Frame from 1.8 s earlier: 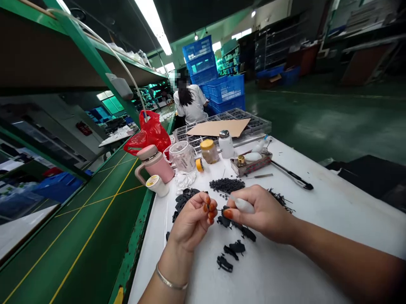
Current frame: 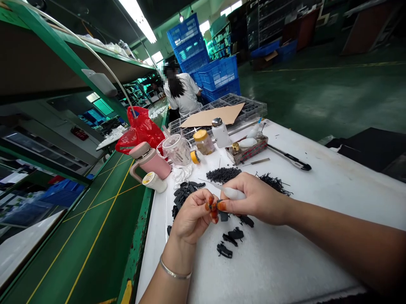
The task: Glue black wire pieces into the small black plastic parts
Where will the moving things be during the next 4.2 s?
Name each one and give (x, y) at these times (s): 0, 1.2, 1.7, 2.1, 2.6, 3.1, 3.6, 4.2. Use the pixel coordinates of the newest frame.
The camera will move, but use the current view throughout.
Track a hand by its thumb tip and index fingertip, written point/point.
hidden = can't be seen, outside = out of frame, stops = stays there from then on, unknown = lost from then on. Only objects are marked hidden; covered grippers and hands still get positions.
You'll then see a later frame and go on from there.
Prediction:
white glue bottle with needle tip: (233, 193) (233, 193) (233, 193) (231, 190) (231, 196) (230, 189) (234, 180) (232, 180)
small black plastic part: (221, 212) (223, 212) (223, 211) (223, 210) (220, 208) (220, 208) (219, 192) (218, 193)
left hand: (215, 205)/(210, 204) (215, 204)/(212, 204) (215, 204)/(212, 204) (217, 203)/(213, 203) (216, 203)/(212, 201) (216, 201)/(212, 200) (208, 193)/(211, 186) (212, 195)/(215, 187)
right hand: (217, 212)/(232, 213) (223, 207)/(236, 210) (222, 207)/(236, 210) (221, 206)/(234, 207) (222, 204)/(234, 209) (214, 203)/(226, 206) (217, 190)/(229, 195) (217, 191)/(228, 196)

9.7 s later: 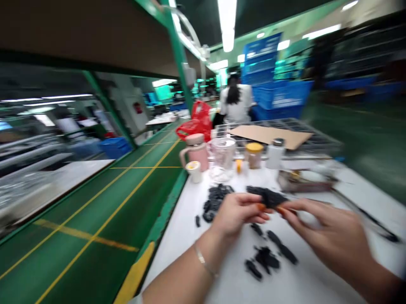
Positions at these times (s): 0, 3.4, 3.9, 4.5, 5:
white glue bottle with needle tip: (307, 219) hidden hidden (333, 198) (331, 200)

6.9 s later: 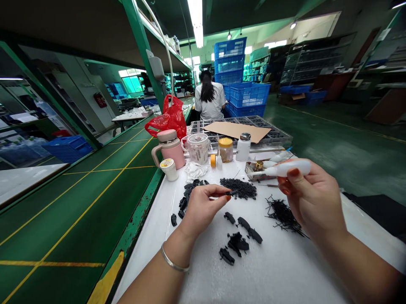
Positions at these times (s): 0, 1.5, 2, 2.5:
white glue bottle with needle tip: (291, 169) hidden hidden (285, 178)
left hand: (232, 196)/(232, 192) (244, 206)/(238, 200) (239, 200)/(238, 198) (213, 179)/(212, 180)

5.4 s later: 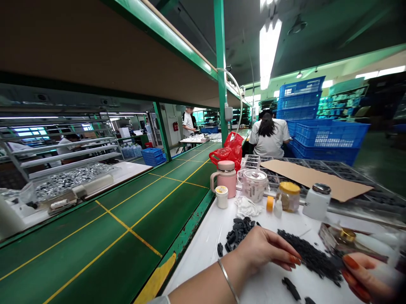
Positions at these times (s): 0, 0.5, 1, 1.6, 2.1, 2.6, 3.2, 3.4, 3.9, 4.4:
white glue bottle with needle tip: hidden hidden (382, 282) (378, 292) outside (374, 301) (369, 297) (367, 299) (368, 301) (361, 299)
small black plastic part: hidden hidden (332, 266) (330, 280) (325, 300) (328, 303) outside outside stops
tiny black wire piece: hidden hidden hidden (298, 259) (303, 275) (308, 280) (307, 283) (306, 281) (308, 283) (309, 285)
left hand: (301, 262)/(300, 256) (301, 260)/(296, 255) (305, 255)/(294, 251) (307, 258)/(298, 256) (314, 276)/(291, 269) (317, 278)/(292, 270) (313, 276)/(294, 268) (313, 276)/(293, 267) (313, 279)/(295, 274) (316, 282)/(298, 276)

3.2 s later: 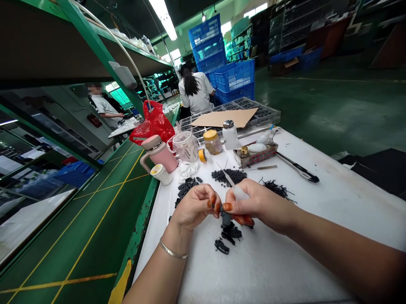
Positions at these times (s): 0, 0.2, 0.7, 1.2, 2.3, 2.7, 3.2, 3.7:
white glue bottle with needle tip: (240, 194) (239, 196) (240, 197) (238, 197) (238, 194) (238, 195) (239, 192) (244, 177)
small black plastic part: (226, 217) (224, 218) (224, 218) (224, 218) (226, 215) (224, 213) (222, 205) hidden
tiny black wire piece: (216, 208) (215, 207) (216, 209) (216, 209) (219, 207) (217, 206) (216, 196) hidden
left hand: (216, 202)/(210, 203) (216, 202)/(209, 203) (216, 204)/(210, 207) (217, 206)/(212, 207) (220, 204)/(216, 207) (218, 201)/(214, 201) (217, 194)/(212, 192) (212, 187)/(213, 189)
right hand: (221, 209)/(235, 217) (219, 211)/(235, 217) (219, 212)/(235, 219) (222, 210)/(236, 218) (224, 208)/(237, 214) (220, 206)/(234, 214) (222, 199)/(232, 207) (226, 182)/(234, 192)

